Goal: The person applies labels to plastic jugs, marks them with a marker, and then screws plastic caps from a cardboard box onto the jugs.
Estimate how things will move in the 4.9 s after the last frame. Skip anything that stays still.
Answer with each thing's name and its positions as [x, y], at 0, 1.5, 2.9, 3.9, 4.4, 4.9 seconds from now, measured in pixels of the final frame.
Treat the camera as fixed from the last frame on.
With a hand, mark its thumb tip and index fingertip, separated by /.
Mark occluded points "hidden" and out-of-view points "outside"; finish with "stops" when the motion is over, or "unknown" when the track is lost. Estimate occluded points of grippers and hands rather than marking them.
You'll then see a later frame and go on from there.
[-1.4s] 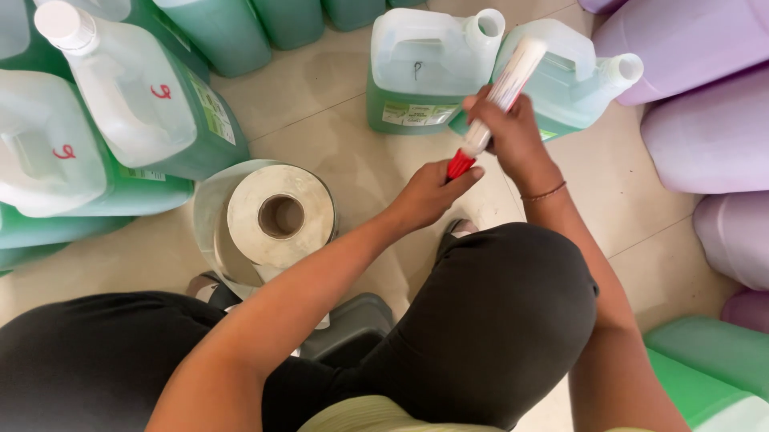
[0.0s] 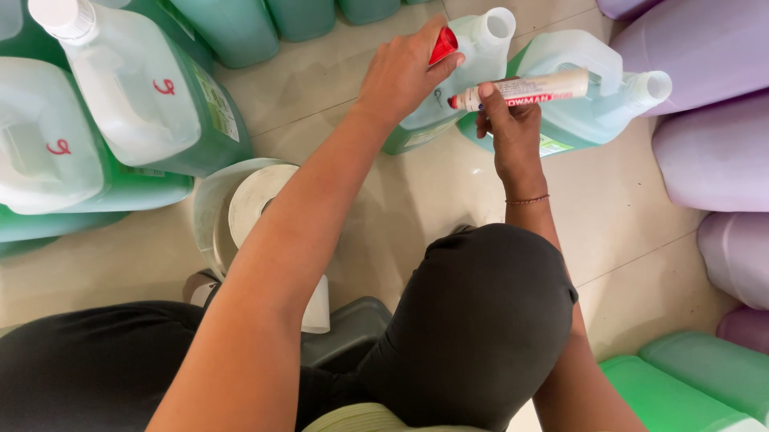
white marker with red tip: [523, 91] [508, 103] [507, 111] [616, 143] [596, 137] [606, 146]
right hand: [483, 85]/[481, 91] [470, 90]/[478, 77] [475, 100]/[477, 88] [602, 120]/[607, 109] [578, 114]/[583, 104] [588, 122]/[593, 113]

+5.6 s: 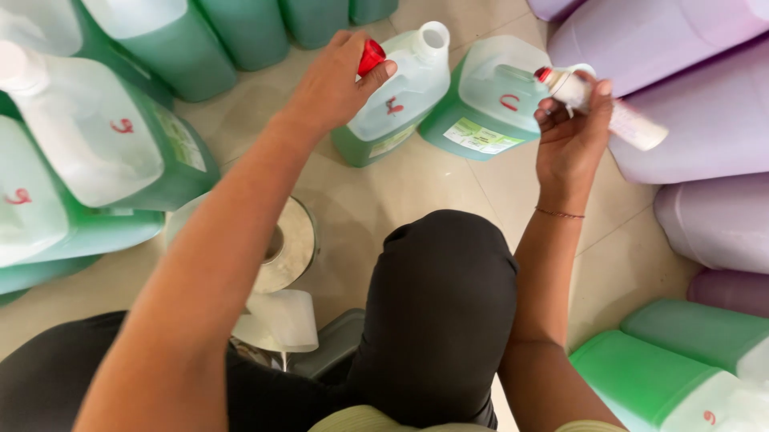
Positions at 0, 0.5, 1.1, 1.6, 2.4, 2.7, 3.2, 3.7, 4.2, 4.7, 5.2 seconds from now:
white marker with red tip: [602, 109] [531, 110] [444, 133] [432, 127] [422, 131] [427, 138] [440, 138] [475, 138] [563, 151] [544, 150] [555, 145]
red marker cap: [370, 56] [293, 170] [235, 179] [232, 182] [230, 184] stops
plastic jug of green liquid: [390, 98] [377, 111] stops
left hand: [394, 70]/[369, 52] [294, 188]/[285, 168] [249, 198]/[229, 186] [244, 202]/[225, 191] [244, 203]/[225, 193] [244, 204]/[227, 194] [246, 206]/[227, 195] [252, 205]/[232, 193] [251, 202]/[230, 193] [253, 202]/[228, 196] [254, 204]/[226, 199]
right hand: [612, 87]/[577, 74] [522, 90]/[497, 80] [419, 125]/[419, 110] [403, 120]/[407, 104] [392, 125]/[397, 111] [399, 132]/[402, 119] [409, 131]/[414, 117] [452, 127]/[451, 114] [548, 133]/[551, 121] [527, 131]/[528, 120] [538, 126]/[541, 115]

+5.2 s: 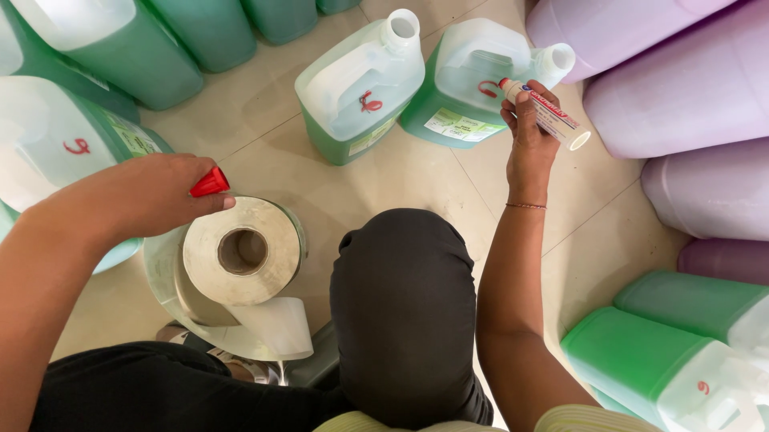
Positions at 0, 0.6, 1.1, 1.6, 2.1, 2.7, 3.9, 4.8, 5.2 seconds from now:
white marker with red tip: [544, 114] [537, 109] [519, 111] [531, 128] [525, 120] [530, 80] outside [13, 226] [205, 246]
red marker cap: [209, 184] [209, 184] [209, 189] [205, 189] [209, 189] [227, 175] outside [138, 253] [285, 231]
left hand: [232, 200]/[203, 196] [232, 201]/[207, 198] [230, 206]/[203, 203] [227, 206]/[200, 202] [231, 207]/[205, 201] [246, 197]/[228, 185] outside/[26, 199] [122, 224]/[68, 171] [136, 214]/[101, 176]
right hand: [525, 94]/[528, 82] [513, 92]/[521, 80] [495, 95]/[501, 83] [505, 111]/[512, 101] [499, 105]/[505, 93] [525, 61]/[471, 58] unknown

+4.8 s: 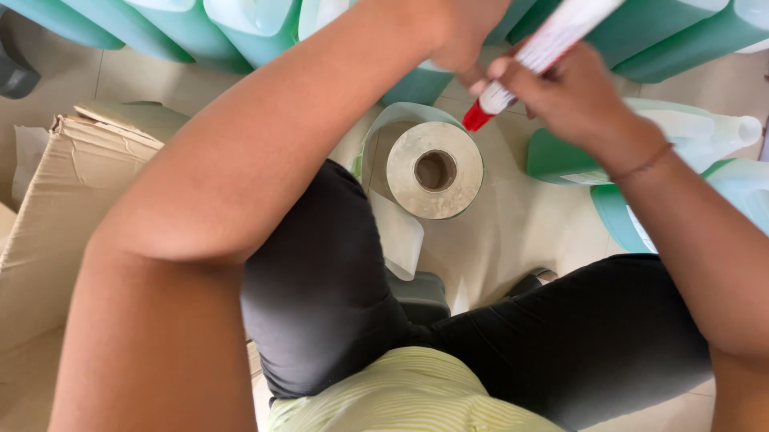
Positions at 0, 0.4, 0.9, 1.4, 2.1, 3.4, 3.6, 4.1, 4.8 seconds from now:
white marker with red tip: [547, 46] [428, 149] [417, 130] hidden hidden [343, 136] stops
red marker cap: [476, 118] [470, 184] hidden hidden hidden hidden hidden hidden hidden
small translucent inner plug: hidden hidden hidden hidden hidden [175, 186] [163, 185] [146, 156] [182, 146]
small translucent inner plug: hidden hidden hidden hidden hidden hidden [185, 186] [179, 154] [182, 160]
left hand: [476, 91]/[480, 32] [493, 93]/[490, 52] [496, 90]/[503, 41] unknown
right hand: [495, 70]/[497, 75] [427, 168]/[437, 145] [417, 154]/[427, 119] [453, 124]/[456, 90] [150, 84]/[155, 69] [221, 141]/[195, 127] [220, 141]/[193, 125] [184, 165]/[136, 142] [178, 155]/[171, 145]

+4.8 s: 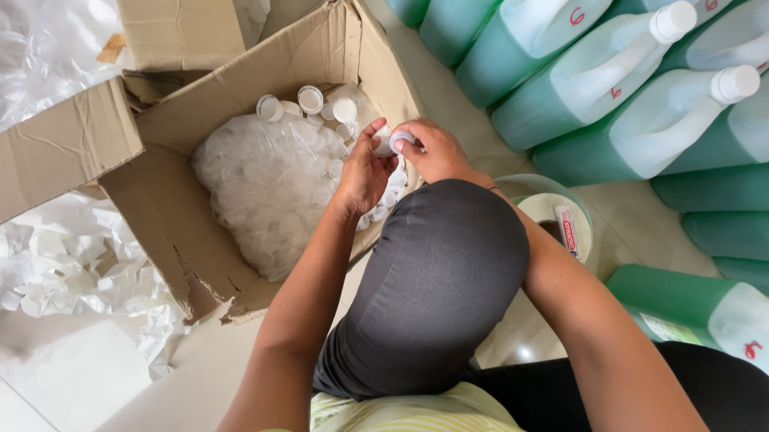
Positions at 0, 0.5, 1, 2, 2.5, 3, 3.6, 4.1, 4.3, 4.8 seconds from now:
white screw cap: hidden hidden hidden hidden [331, 127] [341, 112] [358, 105] [440, 80] [501, 84] [596, 156]
white screw cap: [310, 98] [310, 98] [310, 98] [296, 99] [321, 113] [325, 103] [308, 133] [434, 99] [508, 96] [695, 158]
small translucent inner plug: [402, 142] [402, 142] [406, 135] [367, 146] [375, 148] [367, 110] hidden hidden hidden hidden
small translucent inner plug: [382, 146] hidden hidden hidden hidden hidden [310, 162] [407, 133] [451, 131] hidden
left hand: [377, 141]/[384, 121] [361, 160]/[357, 132] [322, 145]/[320, 132] [305, 122]/[310, 100] [333, 129]/[320, 117] [332, 123]/[327, 97] [303, 128]/[318, 119] [392, 81]/[423, 89] [444, 80]/[477, 95] [611, 116]/[608, 147]
right hand: [396, 145]/[395, 135] [398, 142]/[392, 131] [401, 145]/[397, 124] [365, 157]/[362, 139] [371, 152]/[368, 143] [350, 107]/[346, 101] [365, 90]/[375, 121] [459, 58]/[439, 97] [518, 63]/[500, 98] [600, 165]/[610, 150]

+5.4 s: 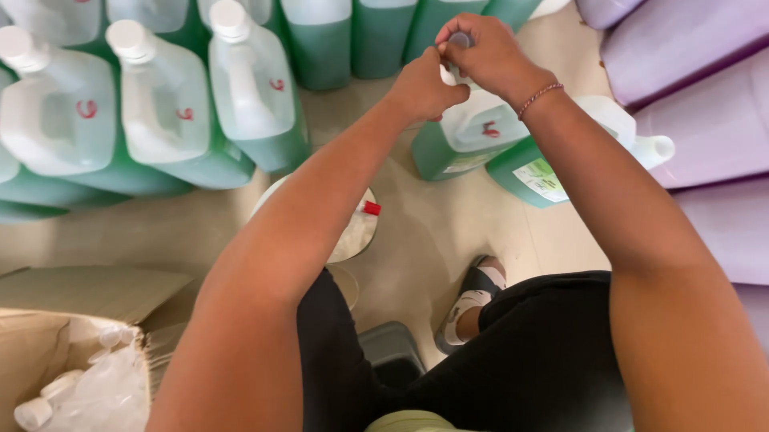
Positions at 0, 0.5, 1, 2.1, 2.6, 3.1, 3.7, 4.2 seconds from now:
plastic jug of green liquid: [471, 134] [477, 125] [470, 121] [424, 132] [422, 134] [422, 143] stops
white screw cap: [347, 130] [452, 101] [459, 120] [434, 158] [436, 157] [419, 115] [404, 87] [461, 71]
white screw cap: [340, 146] [446, 121] [447, 142] [423, 181] [424, 182] [413, 144] [393, 93] [402, 143]
small translucent inner plug: [459, 41] [539, 58] [518, 71] [452, 80] [449, 83] [449, 77] hidden hidden
left hand: [465, 98]/[447, 71] [467, 122]/[464, 111] [460, 144]/[473, 133] [439, 181]/[441, 157] [443, 180]/[442, 159] [444, 131]/[434, 124] [393, 48]/[414, 70] [424, 125]/[418, 121]
right hand: [445, 47]/[445, 42] [541, 53]/[535, 53] [515, 87]/[514, 58] [457, 79]/[455, 69] [450, 77]/[449, 71] [442, 80]/[446, 70] [403, 103]/[404, 62] [457, 93]/[450, 52]

